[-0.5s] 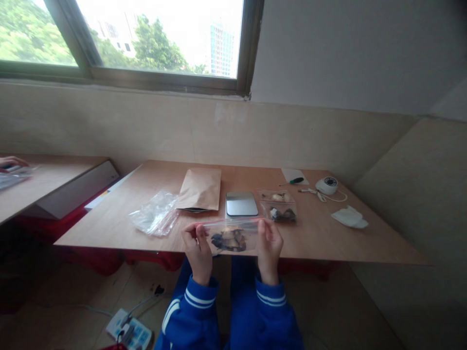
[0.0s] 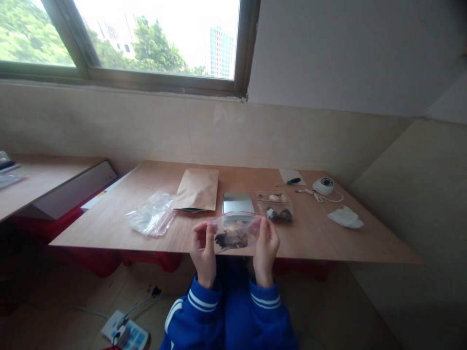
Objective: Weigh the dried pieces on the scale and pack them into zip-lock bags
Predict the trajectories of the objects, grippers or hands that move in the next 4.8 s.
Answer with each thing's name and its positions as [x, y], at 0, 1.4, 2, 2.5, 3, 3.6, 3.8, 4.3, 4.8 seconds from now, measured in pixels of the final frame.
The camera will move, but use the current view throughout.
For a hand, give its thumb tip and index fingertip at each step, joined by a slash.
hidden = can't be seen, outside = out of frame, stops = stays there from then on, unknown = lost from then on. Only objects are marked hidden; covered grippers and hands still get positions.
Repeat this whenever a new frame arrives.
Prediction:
right hand: [263, 221]/[256, 219] [256, 223]/[251, 222] [262, 223]/[258, 223] [265, 224]/[261, 222] [251, 228]/[248, 222] [257, 228]/[256, 230] [255, 226]/[251, 225] [246, 231]/[245, 228] [245, 230]/[244, 230]

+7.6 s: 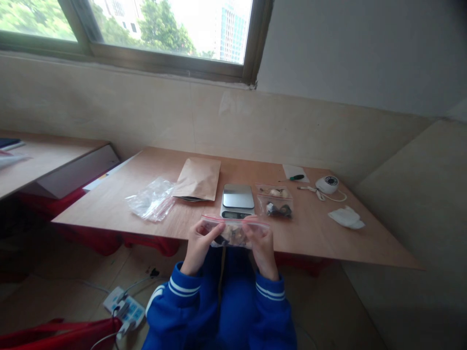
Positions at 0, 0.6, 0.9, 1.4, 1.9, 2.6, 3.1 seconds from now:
filled zip-lock bag: [233, 233] [232, 234] [232, 233] [230, 232] [228, 231] [271, 229] [286, 218]
left hand: [223, 224]/[222, 222] [227, 226]/[226, 221] [228, 226]/[228, 225] [226, 223]/[225, 224] [224, 223]/[223, 225] [179, 212]/[197, 217] [180, 216]/[187, 217]
right hand: [242, 224]/[241, 224] [240, 226]/[241, 211] [234, 224]/[239, 213] [232, 222]/[249, 216] [229, 220]/[241, 214] [286, 215]/[288, 213] [285, 218]/[312, 216]

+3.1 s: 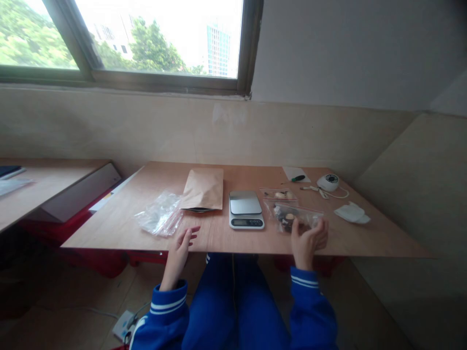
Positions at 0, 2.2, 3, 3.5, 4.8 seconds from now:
filled zip-lock bag: [296, 220] [290, 208] stops
brown kraft paper pouch: [203, 190] [214, 194] [213, 191] [213, 179] [209, 184]
left hand: [193, 228]/[199, 228] [212, 196]/[212, 194] [208, 186]/[209, 185] [213, 169]/[210, 169] [203, 175]/[202, 175]
right hand: [294, 219]/[320, 215] [216, 207]/[213, 206] [218, 203]/[211, 202] [233, 176]/[231, 173] unknown

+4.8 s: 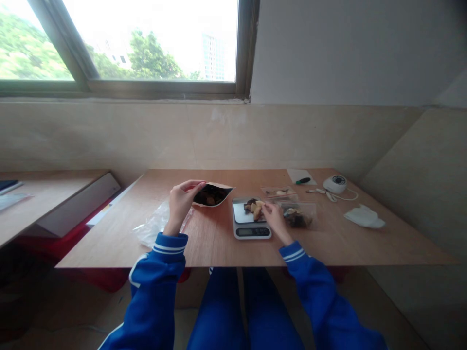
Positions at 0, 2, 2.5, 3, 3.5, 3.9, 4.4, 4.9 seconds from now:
left hand: [204, 184]/[204, 184] [218, 202]/[222, 198] [217, 202]/[221, 198] [214, 202]/[219, 199] [217, 205]/[220, 201] [203, 201]/[205, 198] [194, 215]/[197, 210] [200, 216]/[201, 206]

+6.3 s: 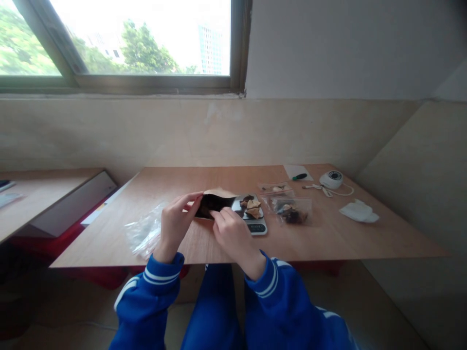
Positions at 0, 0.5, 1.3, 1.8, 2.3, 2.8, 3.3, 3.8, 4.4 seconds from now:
brown kraft paper pouch: [215, 202] [213, 203] [214, 203] [214, 202] [202, 203] [201, 203] [201, 202] [204, 197] [205, 195]
curled brown dried pieces: hidden hidden [222, 215] [222, 214] [236, 196] [240, 201] stops
dark dried slice: hidden hidden hidden hidden hidden hidden [246, 192] [270, 215] [275, 228]
left hand: [200, 199]/[202, 195] [210, 209]/[212, 205] [206, 205]/[208, 201] [199, 202]/[201, 200] [182, 201]/[184, 199] [182, 202]/[184, 199] [183, 202]/[184, 200] [189, 210]/[195, 207] [191, 210]/[195, 208]

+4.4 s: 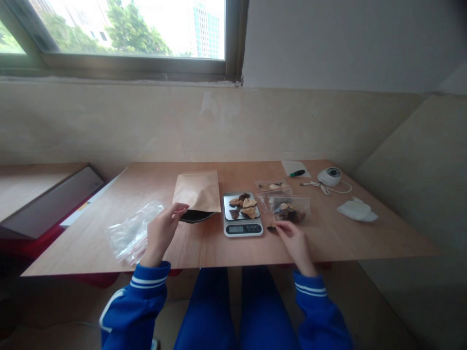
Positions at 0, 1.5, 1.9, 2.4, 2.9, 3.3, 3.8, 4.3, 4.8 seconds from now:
clear zip-lock bag: hidden [243, 215] [233, 231] [221, 227] [218, 217] [211, 219] [220, 227] [219, 230] [215, 230]
handful of tan dried pieces: [249, 207] [249, 207] [249, 207] [249, 207] [249, 207] [249, 205] [251, 194] [220, 241] [217, 242]
left hand: [182, 211]/[186, 208] [228, 239]/[228, 216] [233, 250]/[236, 230] [212, 233]/[213, 224] [209, 220]/[208, 215] [204, 222]/[198, 223] [212, 224]/[205, 223] [206, 225]/[203, 221] [202, 226]/[199, 220]
right hand: [277, 226]/[274, 225] [237, 237]/[237, 224] [246, 236]/[239, 233] [234, 227]/[233, 231] [247, 216]/[247, 197] [249, 213]/[247, 202] [249, 198]/[248, 193] [232, 198]/[223, 186] [240, 204]/[235, 199]

